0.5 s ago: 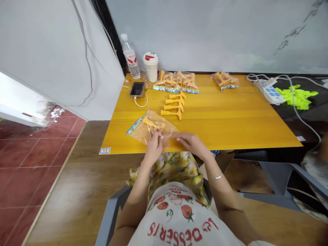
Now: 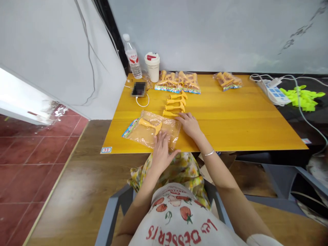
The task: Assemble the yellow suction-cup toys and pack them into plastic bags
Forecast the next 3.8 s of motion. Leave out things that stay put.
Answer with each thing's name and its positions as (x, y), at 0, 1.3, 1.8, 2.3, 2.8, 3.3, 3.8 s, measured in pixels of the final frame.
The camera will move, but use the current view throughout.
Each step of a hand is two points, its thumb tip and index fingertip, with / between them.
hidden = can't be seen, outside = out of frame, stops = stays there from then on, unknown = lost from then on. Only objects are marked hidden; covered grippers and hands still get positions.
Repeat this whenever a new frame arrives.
yellow suction-cup toy: (150, 126) (151, 125) (150, 131) (146, 135) (140, 136) stops
yellow suction-cup toy: (173, 114) (177, 144) (165, 140) (154, 135) (143, 131) stops
yellow suction-cup toy: (175, 108) (175, 108) (175, 108) (175, 108) (175, 108) (179, 117) (195, 129)
left hand: (178, 150)/(170, 135) (166, 140)/(167, 141) (177, 147)/(178, 148) (177, 148)/(179, 149) (170, 143)/(169, 134) (168, 143)/(168, 137) (167, 141)/(168, 139)
right hand: (182, 122)/(175, 119) (187, 159)/(183, 158) unknown

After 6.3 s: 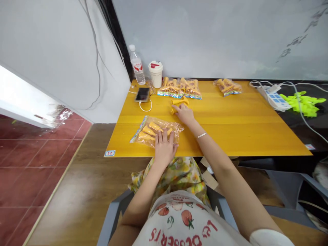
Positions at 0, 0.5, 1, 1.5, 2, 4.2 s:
clear plastic bag with blue header: (156, 133) (155, 133) (157, 133) (156, 134) (155, 134) (163, 135)
yellow suction-cup toy: (177, 109) (204, 118) (184, 139) hidden hidden hidden
left hand: (176, 144)/(172, 133) (174, 143)/(175, 133) (178, 140)/(177, 127) stops
right hand: (177, 113)/(173, 106) (204, 116)/(214, 107) (182, 139)/(187, 136) unknown

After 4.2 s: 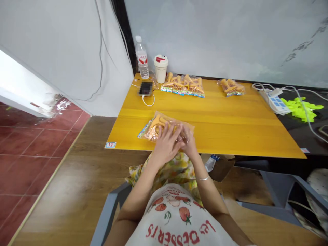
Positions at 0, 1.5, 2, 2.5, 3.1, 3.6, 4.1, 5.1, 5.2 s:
clear plastic bag with blue header: (166, 129) (174, 118) (173, 125) (175, 127) (174, 125) (175, 125) (174, 125) (171, 126) (171, 126)
left hand: (183, 141)/(182, 125) (165, 126)/(165, 127) (173, 140)/(178, 127) (170, 153)/(170, 143) (163, 144)/(167, 143) (161, 138)/(159, 142) (160, 137)/(160, 141) (179, 149)/(187, 140) (182, 149)/(186, 136)
right hand: (177, 135)/(179, 121) (186, 134)/(186, 135) (182, 146)/(180, 145) (186, 148)/(184, 149) (189, 146)/(186, 147) (187, 136)/(187, 140) (187, 133)/(188, 138) (185, 133)/(185, 136) (185, 134)/(185, 136)

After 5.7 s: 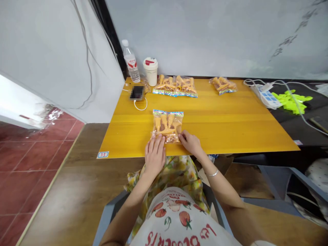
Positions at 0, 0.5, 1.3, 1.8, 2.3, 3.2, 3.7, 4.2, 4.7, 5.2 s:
clear plastic bag with blue header: (167, 126) (168, 127) (176, 127) (209, 93) (205, 89) (200, 85) stops
clear plastic bag with blue header: (223, 85) (223, 85) (223, 85) (223, 85) (223, 85) (230, 96) (178, 116) (171, 119) (159, 124) (155, 127)
bunch of yellow suction-cup toys: (222, 84) (222, 84) (222, 84) (222, 84) (222, 84) (229, 95) (174, 116) (169, 119) (159, 121) (155, 124)
left hand: (162, 148)/(163, 136) (158, 139)/(160, 139) (156, 110)/(158, 116) (174, 115)/(170, 110) (174, 115)/(170, 110) (174, 115)/(171, 110) (163, 110)/(164, 109) (156, 129)/(154, 123) (150, 130)/(145, 123) (137, 138)/(141, 126)
right hand: (179, 135)/(180, 137) (183, 133)/(181, 126) (187, 113)/(184, 117) (220, 79)/(214, 85) unknown

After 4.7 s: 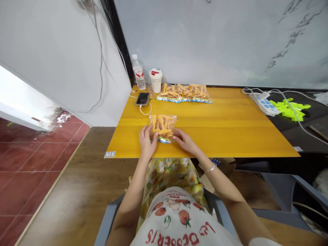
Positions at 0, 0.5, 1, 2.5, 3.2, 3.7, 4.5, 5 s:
clear plastic bag with blue header: (162, 128) (159, 130) (161, 129) (169, 133) (168, 133) (168, 133) (174, 129) (175, 130)
bunch of yellow suction-cup toys: (162, 125) (159, 127) (161, 127) (165, 134) (165, 133) (165, 133) (170, 128) (170, 130)
left hand: (154, 133)/(150, 126) (142, 140)/(146, 129) (148, 139)/(153, 129) (150, 132)/(154, 124) (148, 128)/(145, 121) (152, 132)/(152, 133) (154, 125)/(154, 127) (156, 125)/(155, 127)
right hand: (175, 137)/(173, 129) (178, 129)/(179, 125) (178, 125)/(180, 125) (185, 116)/(183, 118) (184, 124)/(181, 123) (180, 128)/(177, 122) (174, 138)/(175, 122) (173, 140)/(173, 124)

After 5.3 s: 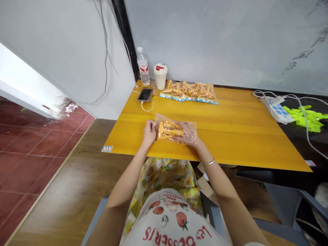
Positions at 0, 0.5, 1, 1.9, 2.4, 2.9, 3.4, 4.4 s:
clear plastic bag with blue header: (175, 130) (166, 127) (162, 123) (147, 106) (174, 117) (215, 87) (219, 90) (223, 93)
bunch of yellow suction-cup toys: (171, 130) (175, 128) (176, 124) (178, 128) (179, 130) stops
left hand: (154, 124)/(154, 126) (145, 121)/(143, 122) unknown
right hand: (174, 136)/(175, 124) (180, 133)/(181, 122) (180, 131)/(182, 119) (180, 129)/(184, 117) (175, 136)/(172, 133) (207, 96)/(211, 101) (211, 85)/(210, 88) (176, 112)/(174, 108)

